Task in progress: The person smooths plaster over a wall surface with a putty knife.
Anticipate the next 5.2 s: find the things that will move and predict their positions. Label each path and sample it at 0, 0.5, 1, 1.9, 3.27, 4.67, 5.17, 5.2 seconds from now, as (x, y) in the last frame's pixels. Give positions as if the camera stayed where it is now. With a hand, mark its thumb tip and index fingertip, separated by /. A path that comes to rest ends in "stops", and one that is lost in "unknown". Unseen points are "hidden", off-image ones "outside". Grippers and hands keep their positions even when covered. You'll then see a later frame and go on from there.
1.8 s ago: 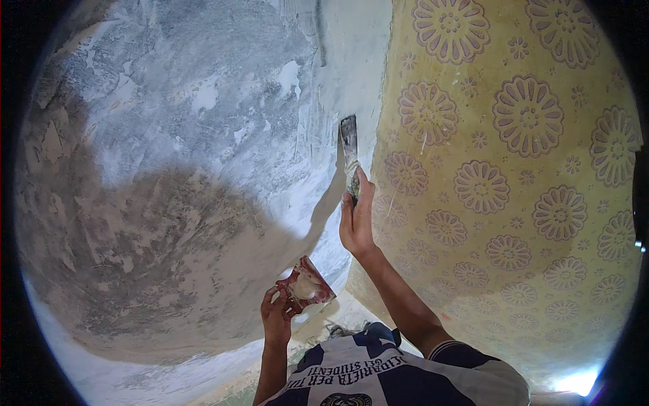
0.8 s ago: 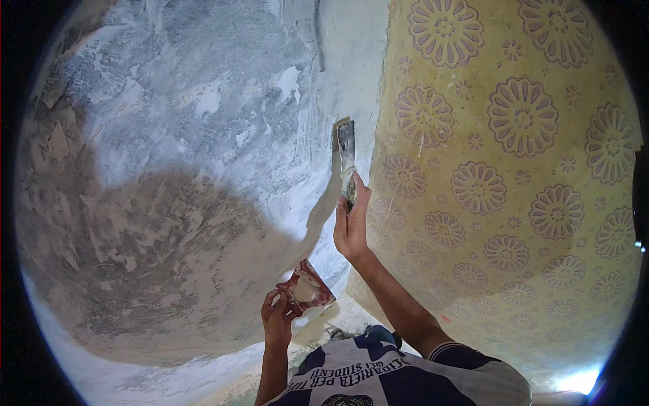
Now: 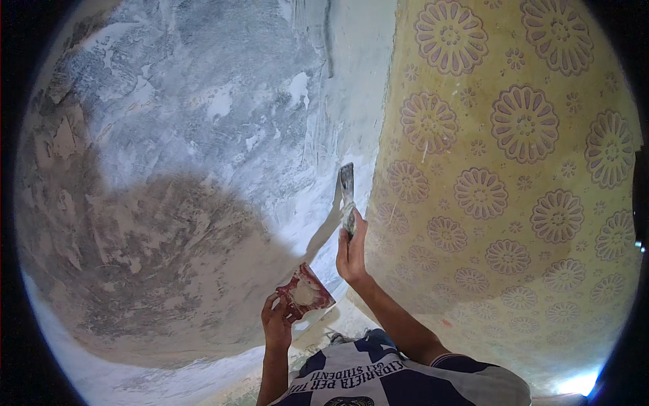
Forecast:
narrow metal putty knife: (348, 200) (350, 203) (354, 221) (369, 285) (380, 283) (373, 171) (370, 175) (371, 178)
wide red plastic scraper: (303, 293) (302, 293) (299, 295) (339, 293) (340, 289) (301, 309) stops
left hand: (283, 299)/(284, 293) (281, 299)/(282, 293) (279, 301)/(279, 295) (315, 289)/(321, 280) (320, 299)/(313, 291) (285, 324)/(277, 316) stops
right hand: (346, 229)/(355, 208) (346, 231)/(357, 210) (356, 249)/(364, 229) (386, 297)/(382, 282) (403, 282)/(387, 287) (370, 200)/(378, 181) stops

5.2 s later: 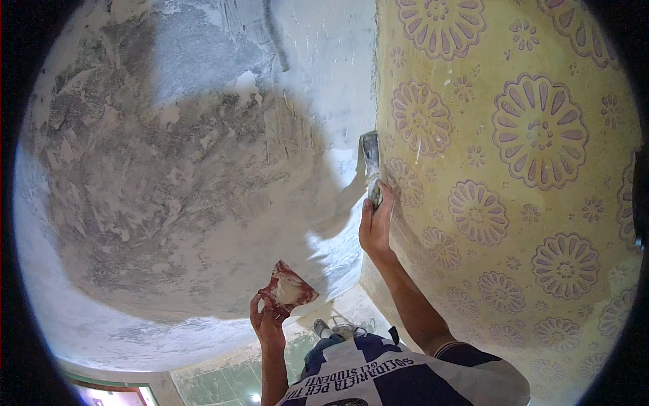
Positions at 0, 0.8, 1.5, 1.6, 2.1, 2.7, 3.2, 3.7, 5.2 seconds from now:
narrow metal putty knife: (372, 173) (372, 175) (371, 150) (368, 152) (371, 157) (364, 162) (357, 190) (345, 180) (356, 293)
wide red plastic scraper: (287, 290) (287, 293) (289, 293) (290, 292) (289, 294) (289, 297) (291, 296) (288, 294) (312, 267)
left hand: (267, 302)/(263, 294) (268, 303)/(265, 296) (269, 304)/(266, 296) (269, 303)/(267, 296) (270, 304)/(266, 296) (271, 307)/(268, 300) (271, 306)/(270, 299) (271, 304)/(269, 297) (290, 278)/(286, 269)
right hand: (367, 201)/(380, 180) (366, 202)/(378, 184) (364, 184)/(379, 163) (362, 184)/(377, 164) (365, 188)/(378, 169) (359, 194)/(371, 174) (353, 215)/(363, 197) (340, 208)/(353, 189) (377, 301)/(365, 301)

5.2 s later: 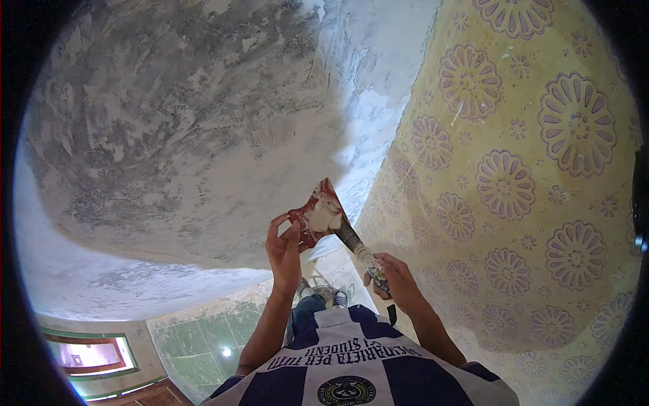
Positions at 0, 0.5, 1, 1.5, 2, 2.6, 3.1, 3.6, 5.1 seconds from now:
narrow metal putty knife: (360, 251) (361, 223) (386, 127) (369, 111) (367, 111) (355, 124) (361, 114) (364, 112) (365, 240)
wide red plastic scraper: (318, 216) (314, 227) (285, 240) (291, 229) (298, 224) (293, 227) (293, 230) (292, 231) (310, 219)
left hand: (294, 225)/(290, 215) (290, 233)/(289, 224) (262, 246)/(262, 239) (266, 232)/(268, 224) (275, 221)/(279, 216) (270, 226)/(274, 219) (271, 230)/(273, 222) (270, 229)/(273, 222) (287, 211)/(296, 206)
right hand: (381, 261)/(367, 260) (387, 234)/(367, 229) (381, 173)/(396, 145) (360, 153)/(379, 130) (360, 150)/(378, 130) (348, 157)/(366, 137) (350, 149)/(370, 128) (353, 147)/(373, 127) (381, 244)/(382, 243)

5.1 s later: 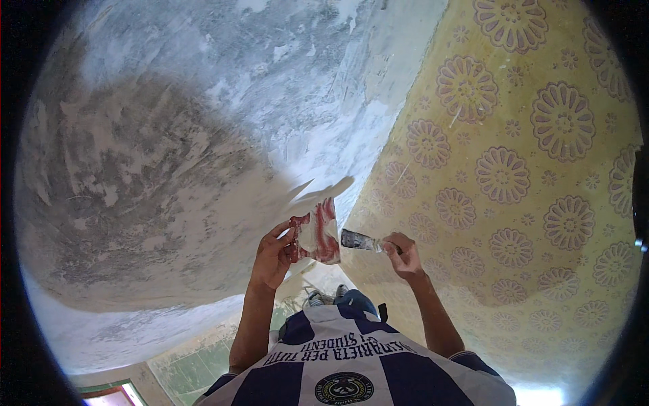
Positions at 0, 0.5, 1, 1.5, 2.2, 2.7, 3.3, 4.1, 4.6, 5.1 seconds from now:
narrow metal putty knife: (369, 244) (373, 264) (362, 245) (389, 127) (382, 112) (369, 135) (366, 135) (369, 97) (373, 103) (370, 171)
wide red plastic scraper: (315, 233) (318, 221) (325, 233) (306, 244) (293, 243) stops
left hand: (291, 229)/(298, 222) (292, 230)/(290, 220) (301, 238)/(299, 229) (283, 247)/(281, 238) (269, 249)/(270, 240) stops
right hand: (385, 245)/(386, 244) (393, 270)/(378, 279) (386, 255)/(368, 261) (385, 169)/(402, 136) (367, 153)/(392, 124) (357, 172)/(379, 144) (355, 170)/(377, 143) (356, 143)/(382, 112) (357, 147)/(385, 117) (372, 201)/(370, 178)

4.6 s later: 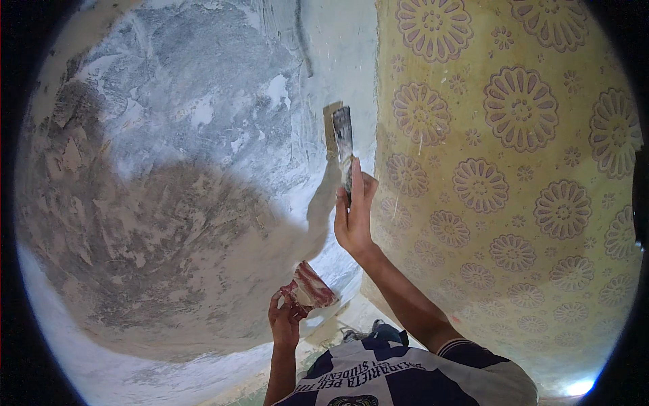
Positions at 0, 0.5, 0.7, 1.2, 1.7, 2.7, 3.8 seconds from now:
narrow metal putty knife: (346, 152) (361, 213) (365, 244) (358, 286) (366, 278) (357, 269) (375, 271)
wide red plastic scraper: (307, 289) (309, 291) (316, 288) (325, 293) (322, 290) (322, 291) (315, 289)
left hand: (287, 298)/(287, 291) (288, 298)/(290, 291) (293, 290)/(296, 281) (301, 283)/(309, 276) (298, 284)/(303, 276) (297, 280)/(304, 271) (291, 283)/(298, 273)
right hand: (342, 195)/(359, 163) (368, 240)/(363, 219) (385, 256)/(366, 254) (387, 291)/(374, 278) (397, 284)/(380, 271) (386, 278)/(369, 263) (394, 282)/(384, 268)

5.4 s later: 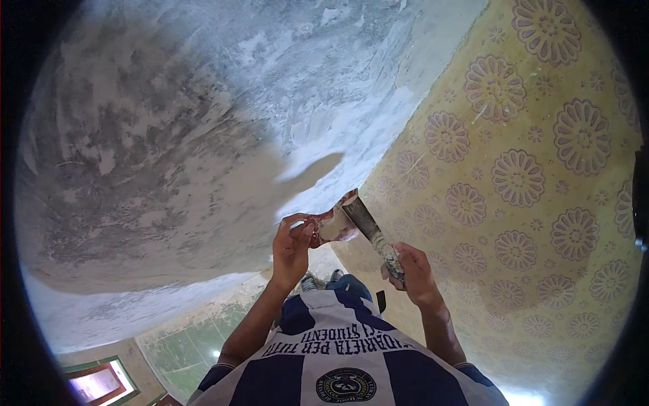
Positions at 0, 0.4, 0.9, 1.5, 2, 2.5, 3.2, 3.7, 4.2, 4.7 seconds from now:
narrow metal putty knife: (374, 236) (380, 236) (398, 231) (366, 249) (356, 235) (344, 237) (394, 238) (377, 243) (382, 230) (372, 218)
wide red plastic scraper: (335, 222) (329, 229) (322, 213) (331, 212) (326, 213) (327, 207) (325, 209) (324, 206) (332, 209) (330, 220)
left hand: (309, 226)/(306, 216) (304, 218)/(310, 208) (294, 211)/(297, 202) (308, 216)/(307, 203) (301, 220)/(306, 205) (300, 221)/(304, 203) (300, 218)/(303, 202) (301, 220)/(300, 203) (310, 223)/(309, 206) (308, 223)/(310, 207)
right hand: (400, 247)/(385, 254) (396, 253)/(395, 235) (414, 244)/(410, 233) (382, 268)/(383, 252) (370, 255)/(372, 241) (363, 252)/(362, 238) (417, 246)/(409, 253) (402, 253)/(392, 258) (402, 241)/(391, 244) (396, 229)/(382, 235)

